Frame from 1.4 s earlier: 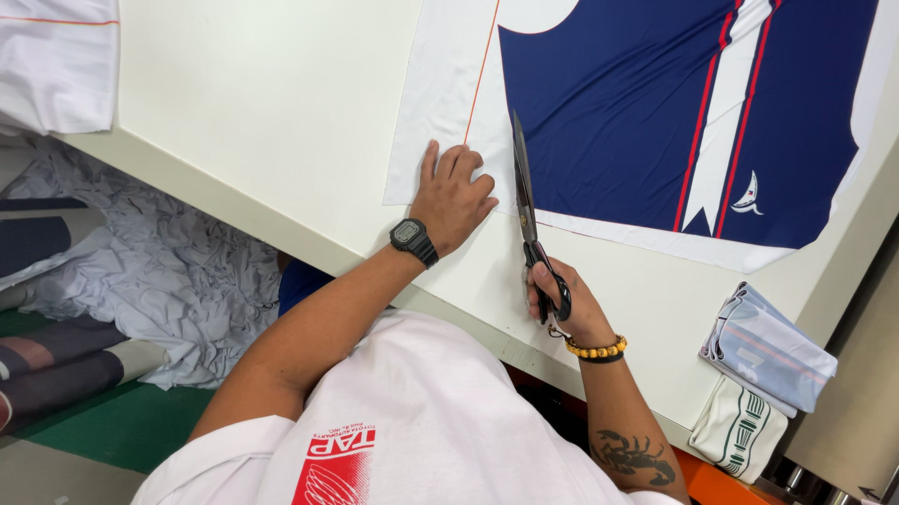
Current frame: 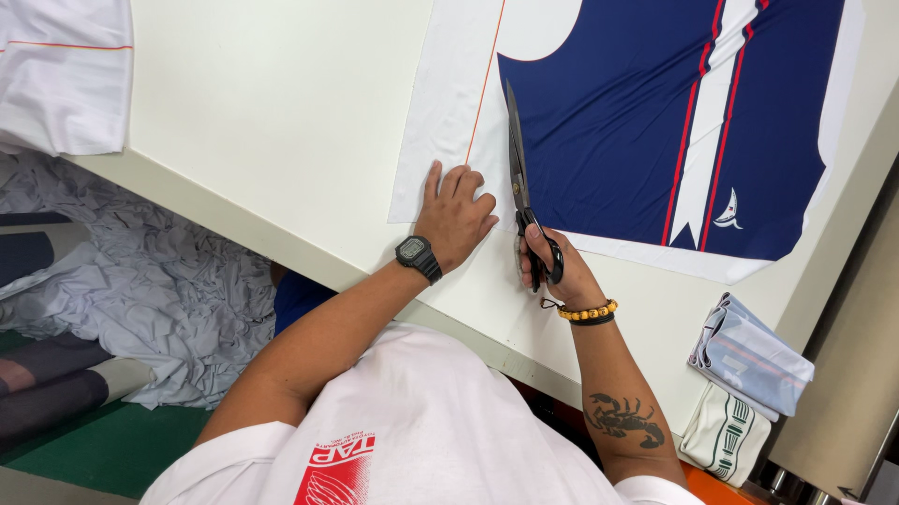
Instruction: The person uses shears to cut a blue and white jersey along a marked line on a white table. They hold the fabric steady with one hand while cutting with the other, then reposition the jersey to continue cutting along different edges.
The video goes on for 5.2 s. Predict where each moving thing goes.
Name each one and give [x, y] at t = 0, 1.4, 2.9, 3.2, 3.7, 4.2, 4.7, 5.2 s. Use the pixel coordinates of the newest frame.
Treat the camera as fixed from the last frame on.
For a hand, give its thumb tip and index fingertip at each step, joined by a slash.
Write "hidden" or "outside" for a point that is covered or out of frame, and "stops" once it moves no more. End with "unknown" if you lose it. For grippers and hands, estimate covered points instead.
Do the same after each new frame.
black-handled fabric shears: [523, 199] [516, 154] [583, 187] [516, 167] [515, 224] [622, 373] [488, 429] [511, 396]
navy jersey panel with red and white stripe: [671, 133] [671, 133] [723, 79] [744, 44] [751, 72] [791, 243] [859, 426] [859, 426]
white fabric offcut with orange line: [457, 105] [457, 105] [483, 17] outside outside [493, 172] [535, 243] [542, 233]
left hand: [493, 220]/[484, 210] [484, 137]/[458, 58] [463, 191]/[464, 189] outside [423, 76]/[433, 39] [482, 299]/[509, 255] [476, 307]/[501, 265] [509, 356]/[530, 343]
right hand: [531, 222]/[523, 251] [518, 180]/[522, 209] [555, 235]/[585, 229] [506, 220]/[548, 203] [509, 277]/[552, 255] [575, 396]/[600, 387] [471, 460]/[442, 454] [489, 415]/[460, 415]

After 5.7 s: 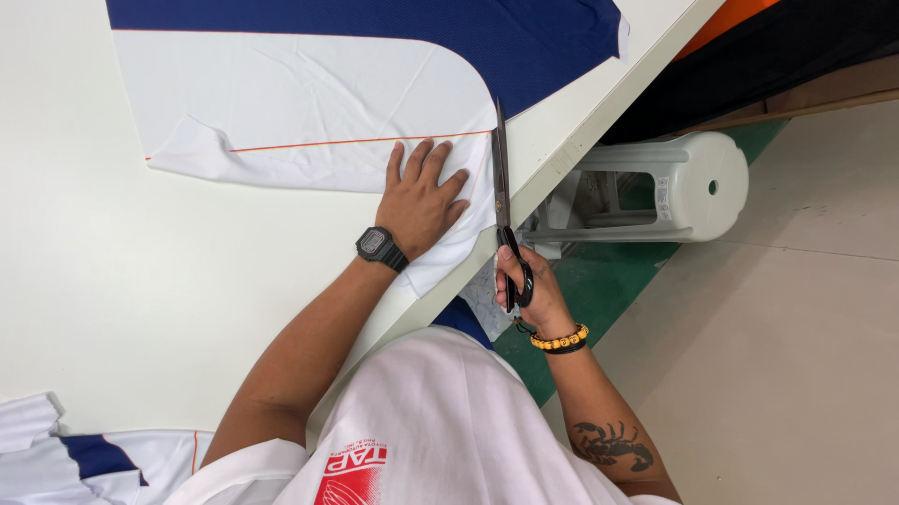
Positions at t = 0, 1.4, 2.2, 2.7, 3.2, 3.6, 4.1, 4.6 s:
black-handled fabric shears: [503, 213] [518, 196] [527, 191] [535, 180] [543, 178] [536, 152] [537, 147] [543, 143]
white fabric offcut with orange line: [323, 119] [324, 129] [331, 131] [338, 132] [332, 130] stops
left hand: [464, 206]/[463, 175] [456, 211]/[453, 183] [458, 211]/[453, 182] [456, 210]/[453, 182] [464, 149]/[439, 135] [475, 144]/[441, 128] stops
right hand: [504, 247]/[497, 266] [532, 225]/[526, 250] [536, 218]/[547, 243] [550, 213]/[563, 231] [561, 210]/[576, 226] [564, 182]/[568, 205] [561, 180]/[574, 200] [564, 179]/[583, 192]

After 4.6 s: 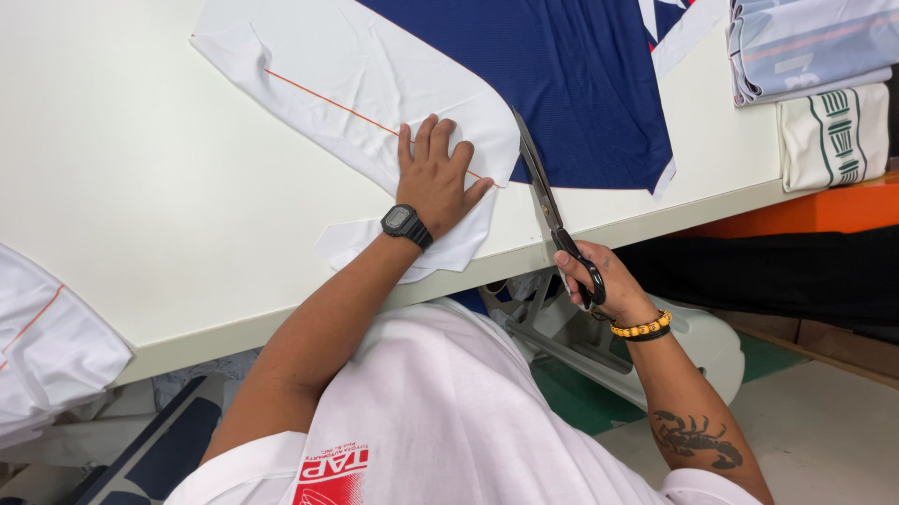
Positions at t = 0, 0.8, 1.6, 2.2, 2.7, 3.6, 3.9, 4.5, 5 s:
black-handled fabric shears: [551, 213] [559, 198] [561, 197] [543, 180] [545, 176] [559, 170] [551, 166] [529, 140] [529, 134]
white fabric offcut with orange line: [377, 101] [380, 111] [380, 109] [376, 123] [378, 124] [376, 130] stops
left hand: [489, 185]/[468, 153] [476, 180]/[455, 151] [489, 170]/[458, 147] [483, 169]/[448, 149] stops
right hand: [555, 253]/[564, 274] [569, 239]/[588, 256] [577, 234]/[591, 254] [566, 213]/[575, 234] [564, 212]/[581, 230] [580, 207]/[602, 211] [576, 198]/[593, 214] [565, 165]/[574, 185] [560, 165]/[583, 177]

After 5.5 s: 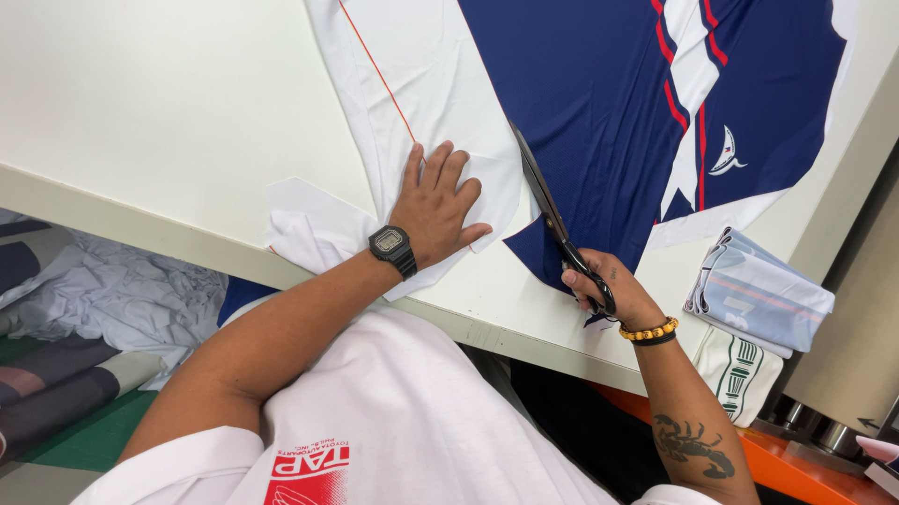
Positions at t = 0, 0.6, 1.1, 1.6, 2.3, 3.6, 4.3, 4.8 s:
black-handled fabric shears: [553, 222] [540, 189] [538, 191] [527, 163] [520, 146] [508, 124] [493, 96] [481, 66]
left hand: [487, 231]/[469, 192] [483, 229]/[468, 188] [484, 228]/[468, 188] [483, 229]/[466, 190] [482, 226]/[465, 187] [450, 145]/[414, 84] stops
right hand: [561, 273]/[574, 282] [558, 237]/[559, 255] [546, 238]/[558, 255] [545, 206]/[550, 230] [537, 187]/[541, 213] [521, 166]/[537, 193] [501, 134]/[522, 166] [500, 92]/[510, 133]

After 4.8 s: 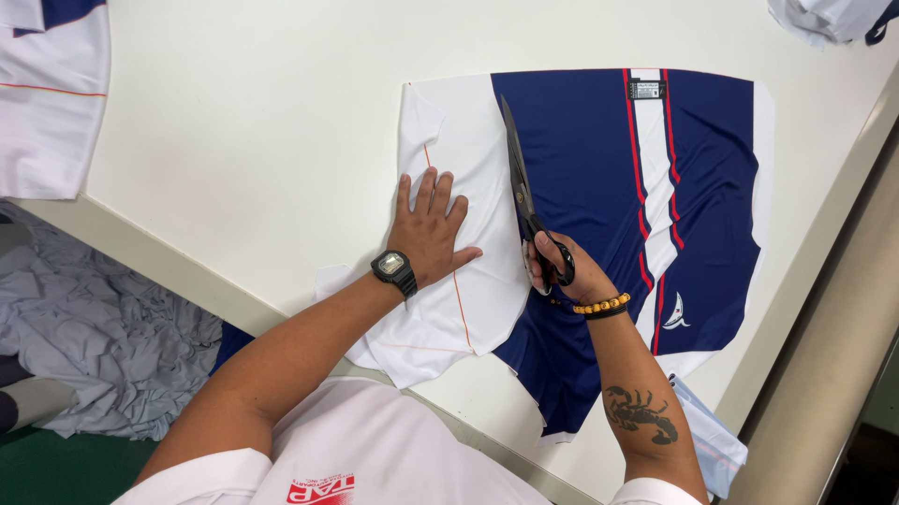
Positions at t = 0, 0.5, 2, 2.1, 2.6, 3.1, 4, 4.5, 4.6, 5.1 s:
black-handled fabric shears: [524, 203] [523, 197] [517, 165] [526, 162] [568, 261] [582, 390] [636, 424] [469, 374] [496, 400] outside
navy jersey panel with red and white stripe: [625, 213] [625, 213] [625, 213] [625, 213] [683, 254] [681, 308] [511, 268] [497, 236] [523, 241] [607, 231]
white fabric offcut with orange line: [452, 231] [454, 232] [453, 242] [446, 254] [181, 350] hidden hidden hidden hidden hidden
left hand: [479, 252]/[458, 200] [478, 252]/[459, 198] [483, 260]/[463, 203] [486, 291]/[466, 227] [263, 345]/[268, 332] [505, 176]/[521, 152] [479, 370]/[482, 341] [284, 119]/[288, 101] [244, 166]/[255, 133] [400, 99]/[403, 104]
right hand: [539, 228]/[532, 256] [532, 222]/[535, 249] [529, 187]/[529, 215] [539, 190]/[531, 218] [541, 301]/[574, 299] [547, 410]/[567, 419] [574, 437]/[602, 441] [454, 412]/[469, 411] [459, 445]/[473, 441] [857, 396]/[847, 415]

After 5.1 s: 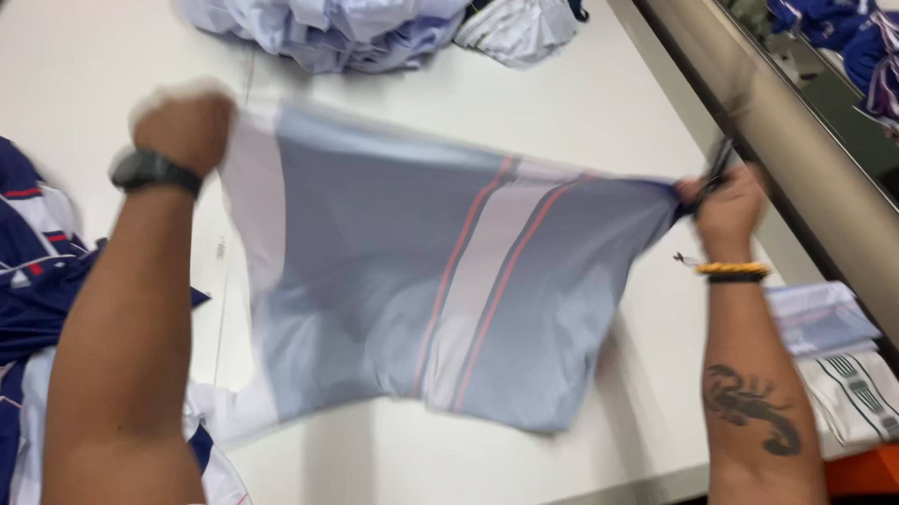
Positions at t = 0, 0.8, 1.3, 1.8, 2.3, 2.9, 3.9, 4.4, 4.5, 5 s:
black-handled fabric shears: [722, 151] [647, 191] [488, 288] [505, 334] [546, 484] [514, 478] [504, 462] [486, 438] [488, 441] [470, 414]
navy jersey panel with red and white stripe: [442, 281] [491, 194] [494, 212] [482, 249] [492, 297] stops
left hand: [314, 339]/[322, 338] [423, 337]/[421, 322] [456, 383]/[443, 352] [458, 439]/[437, 397] [450, 452]/[441, 412] [453, 458]/[444, 416] [453, 464]/[442, 420] stops
right hand: [692, 172]/[713, 181] [627, 236]/[653, 228] [507, 323]/[524, 299] [512, 371]/[533, 345] outside outside [522, 499]/outside [500, 473]/[516, 495] [496, 478]/[516, 497] [485, 444]/[500, 470]

